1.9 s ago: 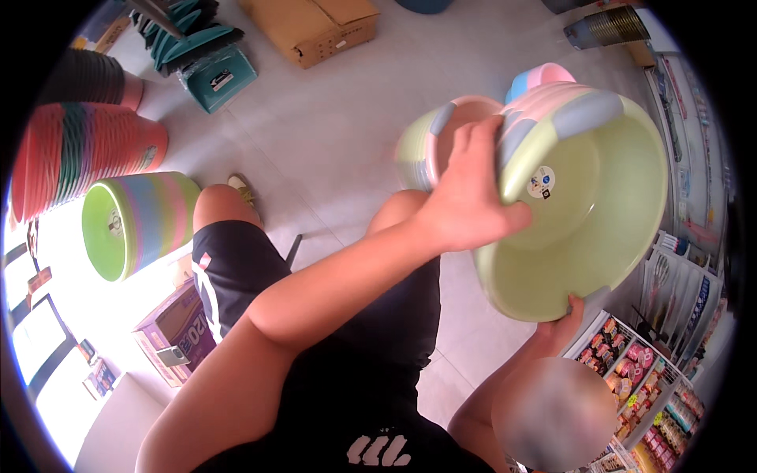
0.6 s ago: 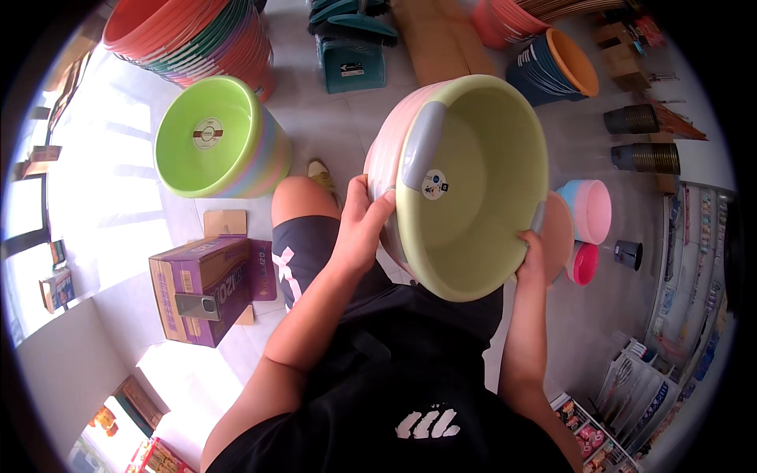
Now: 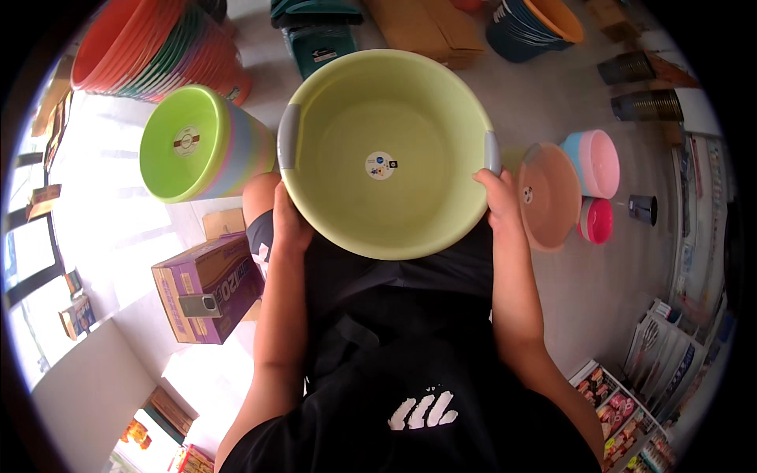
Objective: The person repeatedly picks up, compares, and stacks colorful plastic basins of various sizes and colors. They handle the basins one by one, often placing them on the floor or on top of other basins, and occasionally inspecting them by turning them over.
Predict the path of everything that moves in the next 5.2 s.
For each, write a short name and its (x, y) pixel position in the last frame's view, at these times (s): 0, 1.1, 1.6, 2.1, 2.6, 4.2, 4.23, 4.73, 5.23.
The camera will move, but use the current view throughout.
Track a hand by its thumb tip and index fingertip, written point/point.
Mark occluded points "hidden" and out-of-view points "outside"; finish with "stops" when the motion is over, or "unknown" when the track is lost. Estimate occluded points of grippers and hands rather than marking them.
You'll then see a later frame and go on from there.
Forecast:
green basin with sticker: (388, 155) (398, 156) (405, 153) (410, 149) (495, 106) (405, 142) (406, 142) (450, 119) (477, 108)
pink basin with gray handles: hidden hidden hidden hidden (379, 171) (297, 95) (297, 95) (310, 95) (316, 112)
left hand: (289, 176)/(311, 168) (296, 170)/(317, 165) (306, 161)/(325, 156) (303, 164)/(318, 160) (314, 164)/(320, 158) (227, 118)/(236, 118) (227, 118)/(235, 119) (245, 113)/(252, 114) (249, 116)/(257, 125)
right hand: (477, 171)/(471, 163) (367, 259)/(383, 245) (376, 251)/(397, 239) (389, 248)/(406, 231) (591, 148)/(582, 115) (381, 181)/(379, 173) (382, 183)/(379, 175) (439, 147)/(438, 141) (459, 136)/(465, 132)

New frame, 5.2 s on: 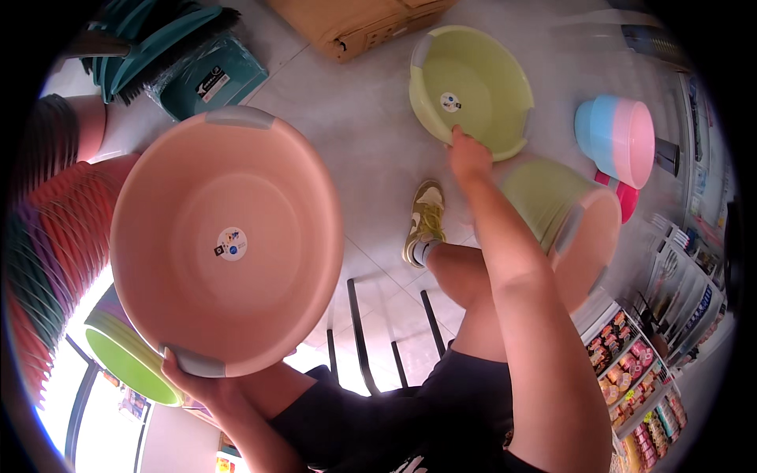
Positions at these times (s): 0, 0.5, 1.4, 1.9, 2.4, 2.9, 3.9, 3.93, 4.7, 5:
pink basin with gray handles: (227, 242) (237, 233) (300, 338) (304, 324) (310, 338) (317, 352) (305, 388) (304, 389) (309, 408) (310, 409)
pink basin with gray handles: (585, 248) (585, 248) (568, 220) (576, 218) (596, 235) (524, 314) (329, 316) (329, 318) (328, 334) (331, 344)
left hand: (164, 354)/(176, 325) (163, 342)/(177, 311) (249, 413)/(243, 380) (249, 387)/(249, 368) (252, 389)/(256, 376) (265, 388)/(258, 362) (235, 394)/(246, 357) (235, 394)/(247, 357) (245, 390)/(257, 362) (245, 399)/(253, 353)
right hand: (450, 148)/(459, 138) (441, 154)/(445, 136) (534, 238)/(539, 235) (551, 243)/(559, 236) (643, 282)/(646, 265) outside (358, 425)/(373, 398) (357, 425)/(373, 398) (356, 427)/(359, 403) (345, 437)/(362, 402)

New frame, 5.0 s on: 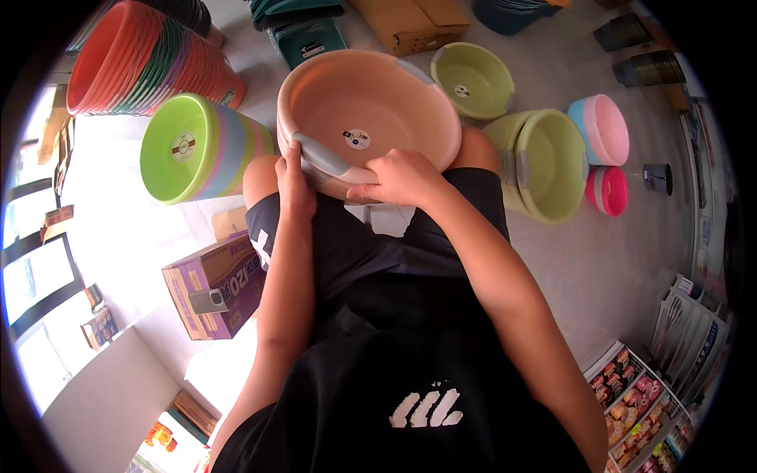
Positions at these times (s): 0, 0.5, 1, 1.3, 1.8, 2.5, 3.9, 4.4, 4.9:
green basin with sticker: (472, 80) (472, 80) (472, 80) (472, 80) (472, 80) (472, 80) (472, 80) (470, 81) (431, 87)
pink basin with gray handles: (370, 121) (365, 123) (370, 128) (379, 114) (355, 105) (333, 126) (312, 111) stops
left hand: (287, 142)/(302, 144) (296, 140)/(304, 148) (309, 131)/(321, 138) (318, 117)/(329, 125) (303, 112)/(305, 111) (287, 118)/(281, 125) (435, 136)/(435, 115) (434, 114)/(438, 107) (381, 118)/(388, 109)
right hand: (352, 197)/(376, 181) (344, 201)/(364, 184) (340, 183)/(351, 163) (352, 160)/(351, 147) (329, 137)/(325, 129) (524, 97)/(537, 93) (494, 169)/(507, 164) (496, 174)/(512, 170) (499, 175)/(515, 171)

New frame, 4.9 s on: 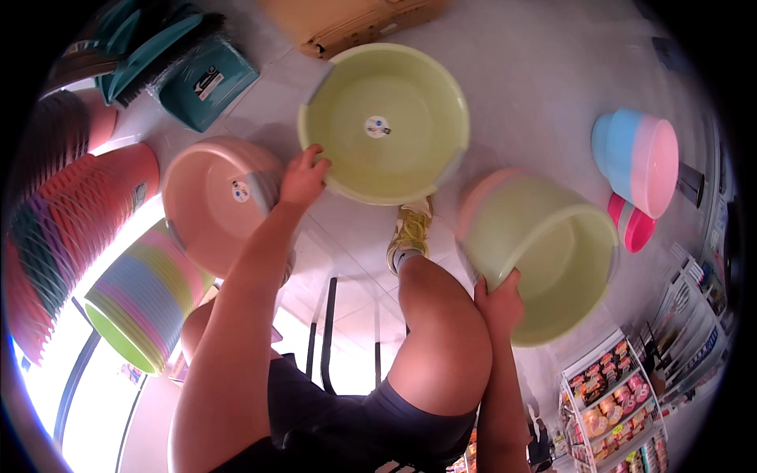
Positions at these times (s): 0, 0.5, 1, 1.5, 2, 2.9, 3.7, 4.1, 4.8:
green basin with sticker: (383, 124) (371, 129) (371, 135) (365, 138) (365, 138) (365, 138) hidden hidden hidden
plain green basin with gray handles: (551, 272) (554, 272) (553, 270) (551, 270) (569, 273) (527, 453) (313, 385) (319, 392) (314, 428)
green basin with gray handles: hidden hidden hidden hidden (528, 252) (396, 467) (255, 409) (259, 414) (269, 403)
left hand: (318, 178)/(324, 166) (321, 194)/(320, 174) (323, 203)/(324, 181) (330, 229)/(324, 196) (304, 334)/(296, 306) (325, 472)/(336, 447) (246, 411)/(260, 382) (246, 398)/(258, 381) (271, 409)/(263, 385)
right hand: (483, 282)/(508, 270) (481, 280)/(506, 269) (480, 277)/(503, 263) (480, 271)/(503, 258) (511, 272)/(539, 257) outside (303, 433)/(307, 425) (303, 441)/(310, 434) (332, 454)/(320, 452)

